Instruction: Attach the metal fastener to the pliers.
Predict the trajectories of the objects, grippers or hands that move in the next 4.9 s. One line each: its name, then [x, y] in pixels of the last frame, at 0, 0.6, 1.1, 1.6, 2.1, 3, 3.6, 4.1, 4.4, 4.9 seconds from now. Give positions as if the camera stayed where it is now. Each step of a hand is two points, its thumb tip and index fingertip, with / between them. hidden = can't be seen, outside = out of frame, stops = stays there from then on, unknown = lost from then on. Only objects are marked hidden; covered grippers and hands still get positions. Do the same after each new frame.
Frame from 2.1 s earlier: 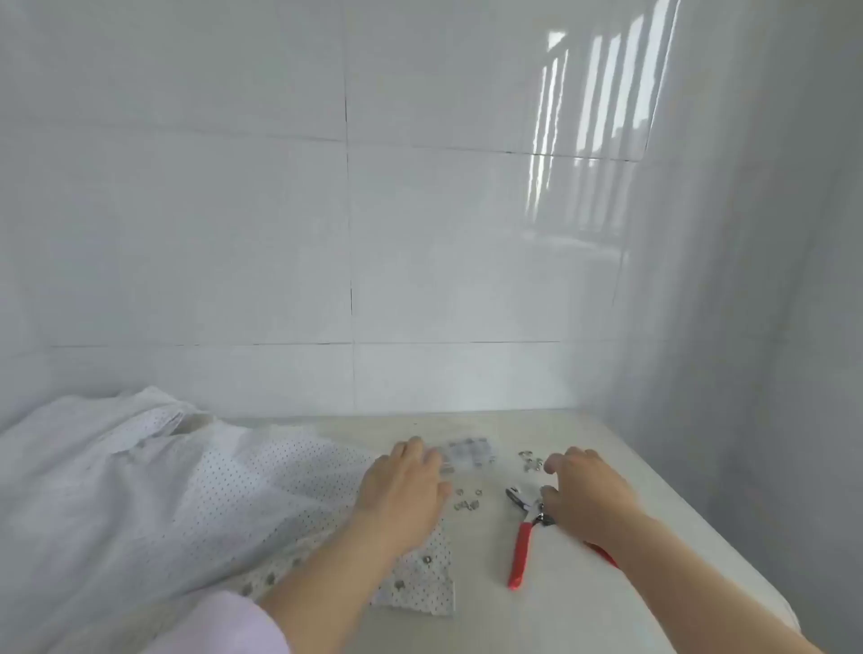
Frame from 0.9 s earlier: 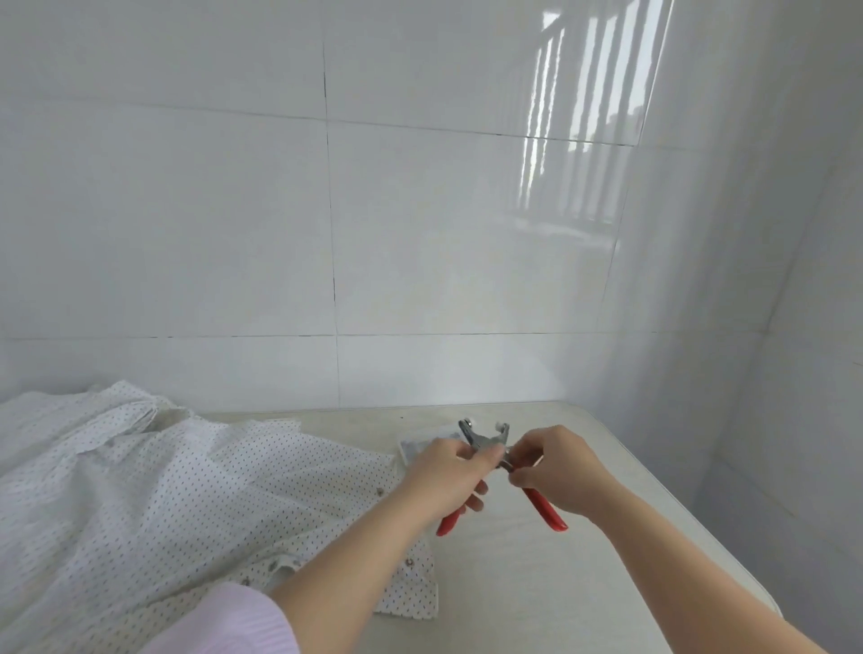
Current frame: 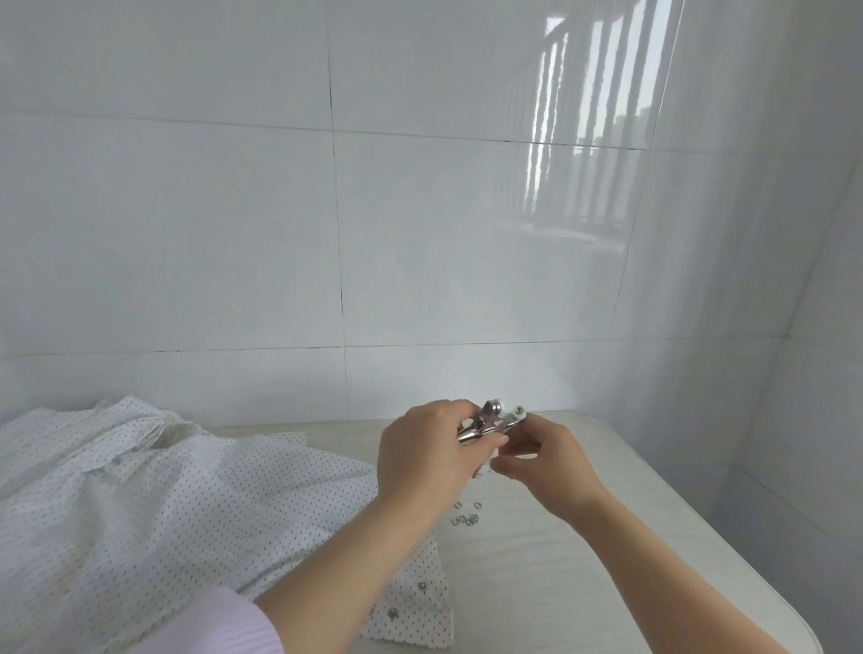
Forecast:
red-handled snap pliers: [479, 426] [431, 441] [444, 434] [443, 434] [446, 436] [433, 451] stops
metal snap fastener piece: hidden hidden hidden [528, 480] [527, 478] [479, 439] [469, 448] [468, 457] stops
left hand: [504, 424]/[481, 418] [453, 423]/[420, 433] [461, 429]/[435, 441] [459, 429]/[437, 441] [463, 432]/[443, 442] [462, 454]/[437, 451] stops
right hand: [497, 462]/[494, 442] [529, 477]/[516, 456] [539, 463]/[524, 463] [537, 465]/[525, 470] [532, 472]/[530, 477] [472, 439]/[474, 438] [466, 452]/[467, 447] [466, 451]/[465, 446] [466, 454]/[461, 452] [468, 452]/[464, 455]

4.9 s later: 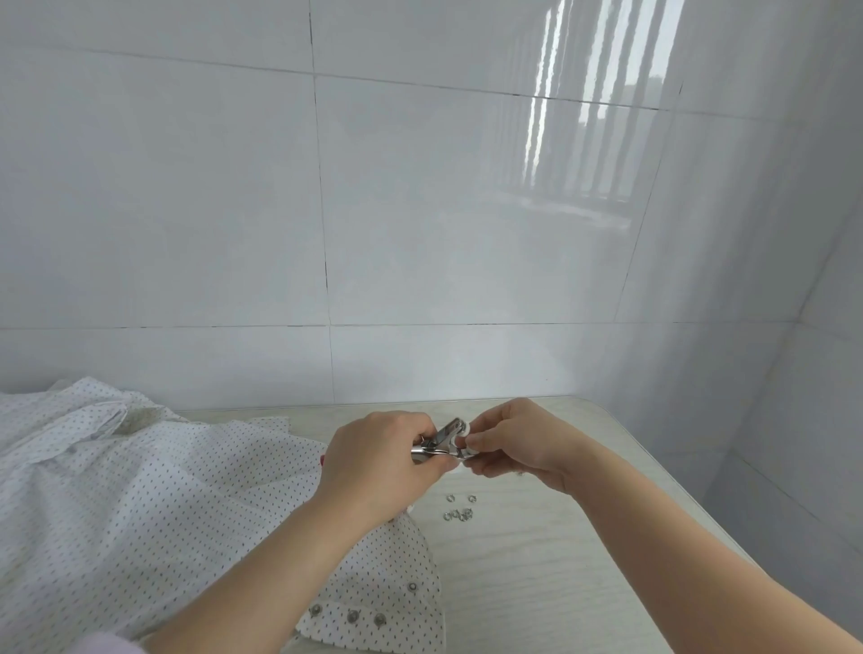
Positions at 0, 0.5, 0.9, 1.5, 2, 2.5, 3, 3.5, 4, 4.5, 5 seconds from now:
red-handled snap pliers: [429, 446] [422, 441] [429, 448] [422, 444] [423, 440] [418, 432] [431, 433] [417, 476] [418, 471] stops
left hand: [463, 454]/[436, 446] [452, 445]/[426, 440] [459, 454]/[432, 446] [456, 455]/[424, 455] [430, 473]/[398, 461] [410, 481]/[397, 480] [448, 462]/[406, 476] [427, 507]/[397, 503] [429, 481]/[396, 482] [423, 482]/[410, 491] [425, 485]/[412, 491]
right hand: [466, 444]/[462, 448] [458, 429]/[454, 447] [469, 449]/[463, 459] [460, 433]/[448, 442] [460, 443]/[447, 448] [456, 433]/[446, 437] [465, 401]/[461, 423] [484, 480]/[475, 485] [476, 492]/[465, 497] [482, 490]/[476, 494] [473, 491]/[463, 495]

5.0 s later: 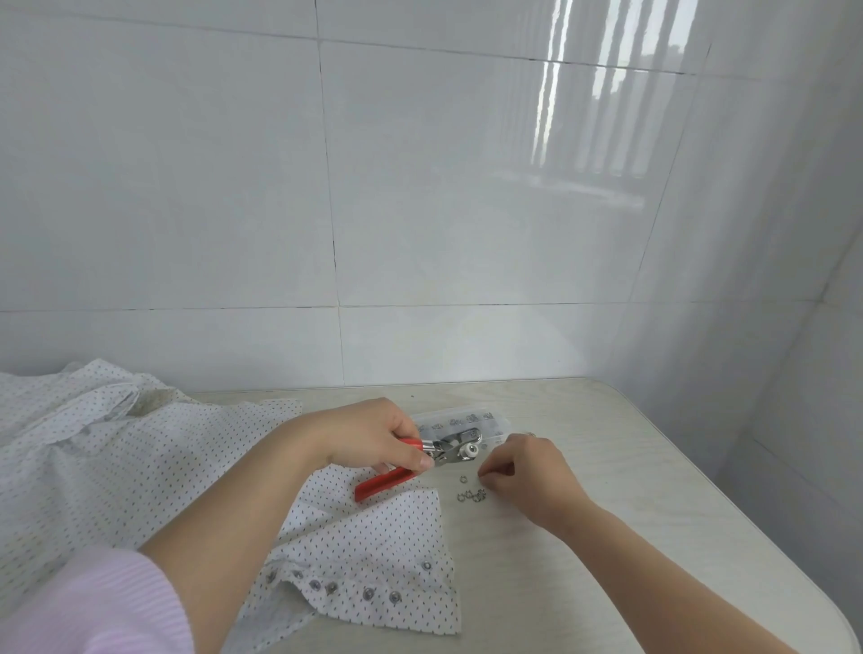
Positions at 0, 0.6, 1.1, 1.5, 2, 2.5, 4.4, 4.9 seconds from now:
red-handled snap pliers: [429, 450] [427, 456] [417, 452] [417, 450] [416, 448] [418, 453] [433, 433] [445, 417]
metal snap prong ring: [481, 479] [491, 451] [482, 450] [477, 432] [465, 439] [465, 437] hidden hidden
left hand: [438, 466]/[425, 472] [428, 470]/[418, 475] [413, 471]/[413, 472] [413, 467]/[411, 470] [413, 467]/[411, 469] [415, 471]/[411, 474] [426, 421]/[427, 454] [443, 392]/[447, 442]
right hand: [486, 472]/[475, 476] [498, 461]/[490, 457] [485, 455]/[482, 452] [479, 439]/[477, 435] [460, 441]/[460, 433] [460, 456]/[456, 439] [471, 419]/[466, 427] [478, 395]/[459, 439]

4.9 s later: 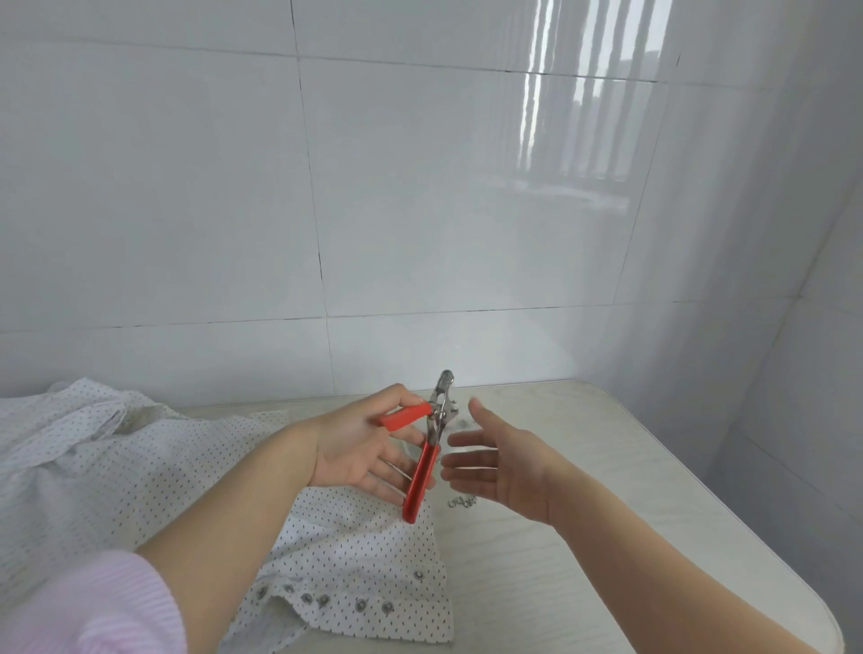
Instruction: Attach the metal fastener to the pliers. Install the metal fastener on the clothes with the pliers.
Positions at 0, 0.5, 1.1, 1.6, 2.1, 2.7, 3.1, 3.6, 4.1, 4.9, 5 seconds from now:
red-handled snap pliers: [433, 425] [435, 416] [447, 422] [482, 451] [441, 485] [349, 488] [391, 438] [420, 385] [414, 349] [335, 394] [327, 397]
white dotted shirt: [162, 492] [162, 492] [162, 492] [162, 492] [79, 540] [110, 548] [100, 551] [117, 511] [147, 497] [108, 506] [109, 506]
left hand: [430, 400]/[437, 449] [445, 387]/[448, 432] [453, 392]/[449, 436] [347, 458]/[348, 459] [260, 630]/[253, 590] [327, 486]/[336, 479] [276, 507]/[276, 503] [217, 514]/[219, 514] [104, 451]/[108, 456] [227, 446]/[225, 446] [231, 443]/[231, 446]
right hand: [466, 401]/[449, 446] [462, 384]/[443, 423] [464, 431]/[448, 445] [490, 464]/[480, 473] [432, 497]/[430, 513] [355, 501]/[357, 520] [367, 448]/[369, 450] [394, 391]/[402, 394] [390, 352]/[399, 355] [336, 405]/[325, 424] [335, 418]/[316, 433]

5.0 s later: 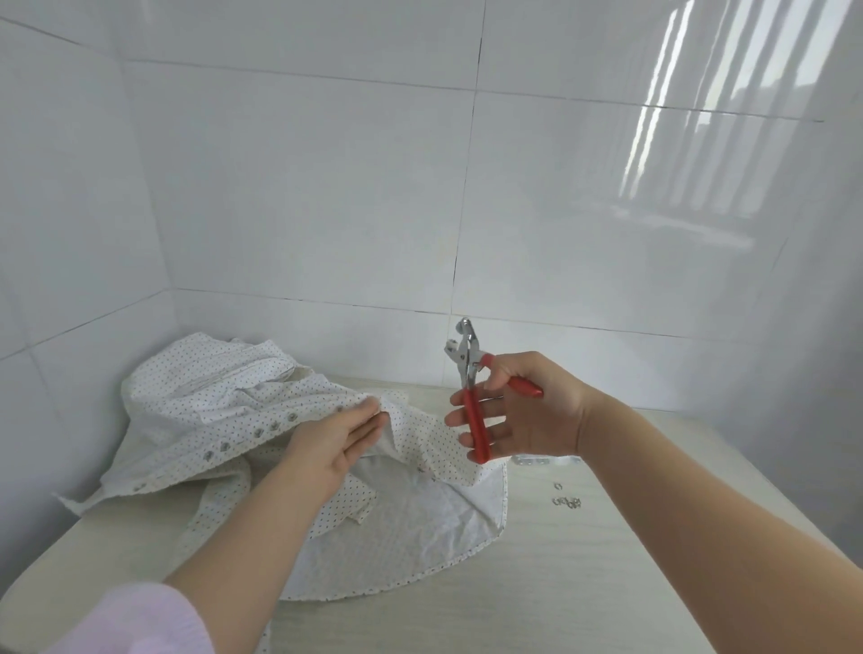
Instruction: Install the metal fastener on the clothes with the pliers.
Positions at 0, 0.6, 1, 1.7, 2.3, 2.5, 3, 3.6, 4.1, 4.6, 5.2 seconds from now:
red-handled snap pliers: [475, 378] [465, 403] [461, 411] [443, 443] [427, 441] [426, 443] [433, 452] [422, 467] stops
white dotted shirt: [276, 438] [280, 440] [282, 443] [278, 441] [287, 442] [286, 443] [287, 445] [293, 450] [292, 453] [293, 454] [300, 452]
left hand: [381, 405]/[378, 408] [389, 392]/[397, 387] [401, 394]/[396, 393] [400, 396]/[403, 400] [404, 394]/[408, 397] [400, 392]/[407, 395] [405, 385]/[400, 404] [435, 445]/[433, 464] [432, 445]/[434, 460] [431, 447]/[432, 459] [394, 431]/[400, 435]
right hand: [485, 395]/[457, 408] [486, 428]/[452, 437] [482, 437]/[450, 451] [465, 468]/[430, 488] [430, 480]/[418, 478] [431, 487]/[419, 479] [425, 490]/[431, 488] [416, 494]/[421, 502] [415, 522]/[429, 520] [430, 499]/[436, 518] [423, 502]/[433, 504]

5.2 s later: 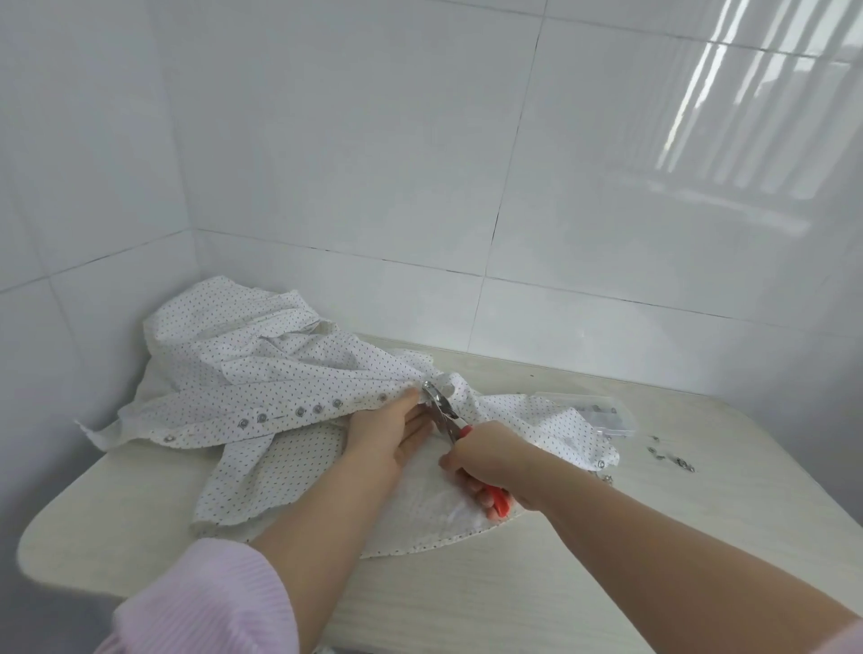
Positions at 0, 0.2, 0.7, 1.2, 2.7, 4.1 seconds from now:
red-handled snap pliers: [453, 426] [451, 428] [449, 426] [450, 429] [466, 432] [661, 470]
left hand: [423, 393]/[429, 398] [425, 393]/[430, 401] [421, 398]/[429, 401] [420, 403]/[429, 406] [423, 381]/[417, 383] [631, 515]/[638, 493]
right hand: [451, 468]/[463, 470] [452, 466]/[461, 471] [457, 466]/[458, 474] [457, 469]/[464, 480] [457, 450]/[465, 492] [693, 493]/[697, 497]

